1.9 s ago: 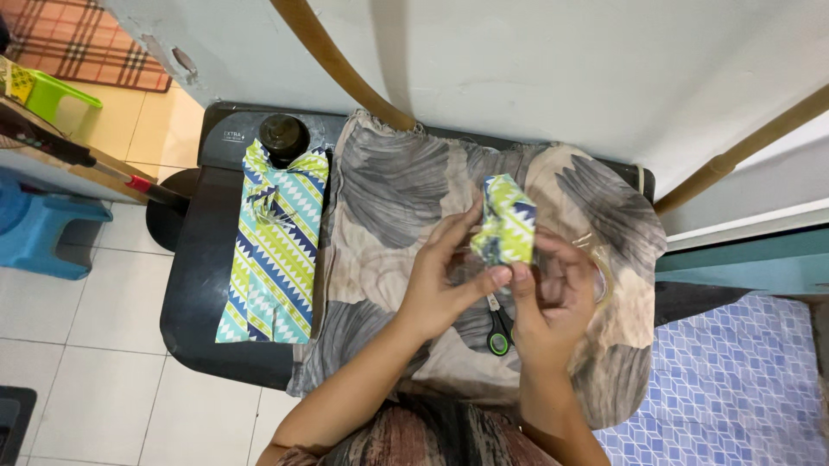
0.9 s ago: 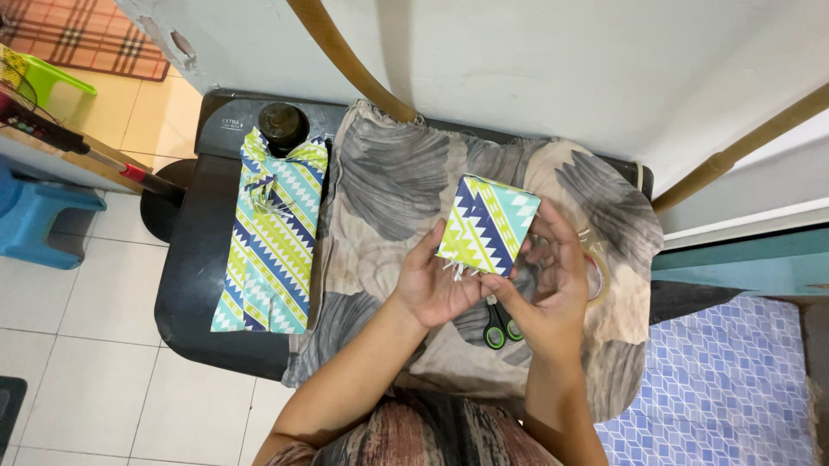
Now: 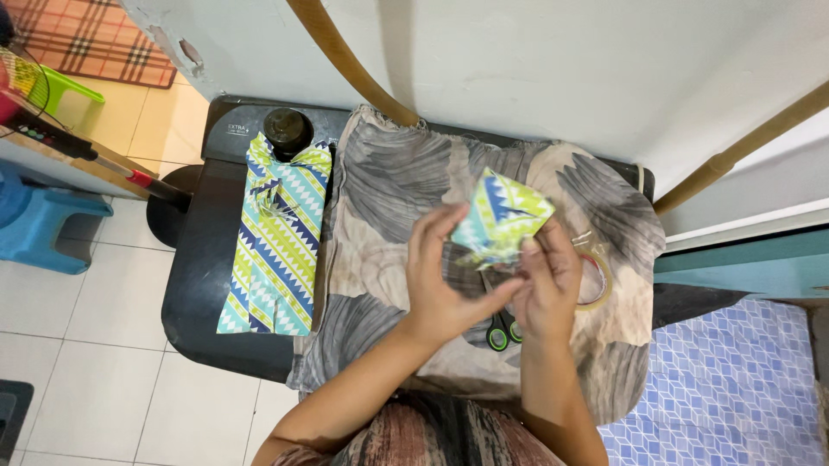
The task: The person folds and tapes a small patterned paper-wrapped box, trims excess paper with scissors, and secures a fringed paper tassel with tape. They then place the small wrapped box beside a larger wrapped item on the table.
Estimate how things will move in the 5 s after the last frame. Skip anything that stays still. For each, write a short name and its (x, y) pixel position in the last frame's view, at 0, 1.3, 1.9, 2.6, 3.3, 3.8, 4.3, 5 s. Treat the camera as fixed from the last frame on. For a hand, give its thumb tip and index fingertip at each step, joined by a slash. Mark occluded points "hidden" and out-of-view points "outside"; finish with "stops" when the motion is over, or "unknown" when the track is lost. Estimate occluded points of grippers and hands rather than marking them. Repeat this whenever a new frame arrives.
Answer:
small patterned gift box with tassel: (501, 216) (452, 252) (450, 256) (450, 256) (450, 256) (464, 259) (457, 269) (564, 177)
long patterned wrapped gift: (277, 238) (277, 238) (277, 238) (294, 250) (386, 248) (398, 244) (391, 243) (457, 154)
left hand: (514, 282)/(460, 211) (440, 277)/(420, 237) (346, 270)/(314, 238) (305, 284)/(263, 247) (391, 281)/(364, 240) (404, 283)/(366, 239) (396, 280)/(362, 232) (451, 226)/(411, 142)
right hand: (529, 242)/(530, 211) (473, 261)/(480, 227) (409, 276)/(392, 239) (339, 277)/(340, 234) (479, 272)/(482, 222) (474, 277)/(480, 236) (467, 287)/(483, 246) (576, 211)/(621, 141)

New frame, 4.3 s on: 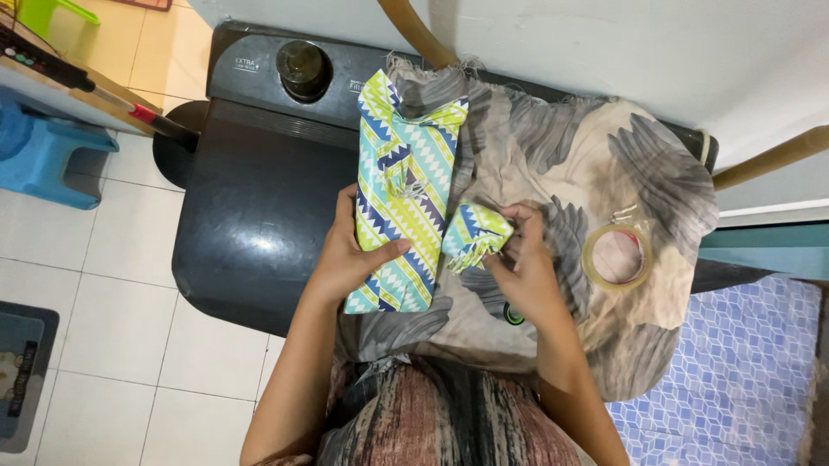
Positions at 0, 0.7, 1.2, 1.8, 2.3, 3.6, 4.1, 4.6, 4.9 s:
small patterned gift box with tassel: (475, 234) (633, 140) (659, 117) (653, 116) (654, 113) (631, 156) (674, 118) (656, 130) (624, 143)
long patterned wrapped gift: (404, 202) (496, 102) (516, 80) (506, 76) (513, 78) (462, 127) (479, 98) (481, 112) (481, 136)
left hand: (408, 243)/(372, 187) (478, 190)/(436, 83) (486, 174)/(446, 57) (479, 166)/(438, 56) (483, 164)/(443, 60) (442, 126)/(525, 113) (470, 149)/(411, 59) (473, 162)/(408, 69) (468, 181)/(411, 94)
right hand: (484, 253)/(506, 210) (629, 179)/(703, 94) (642, 162)/(720, 70) (635, 162)/(710, 84) (638, 162)/(716, 82) (610, 159)/(569, 123) (653, 153)/(685, 103) (631, 163)/(667, 117) (610, 170)/(644, 127)

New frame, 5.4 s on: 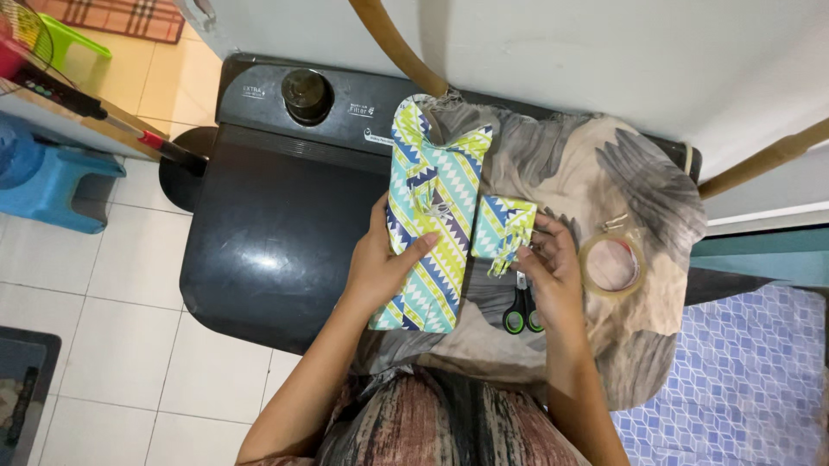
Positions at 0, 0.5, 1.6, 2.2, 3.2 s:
left hand: (433, 237)/(395, 194) (431, 243)/(383, 202) (424, 241)/(356, 174) (257, 346)/(80, 312) (748, 420)/(779, 357)
right hand: (521, 248)/(534, 218) (512, 251)/(530, 222) (514, 266)/(543, 215) outside outside

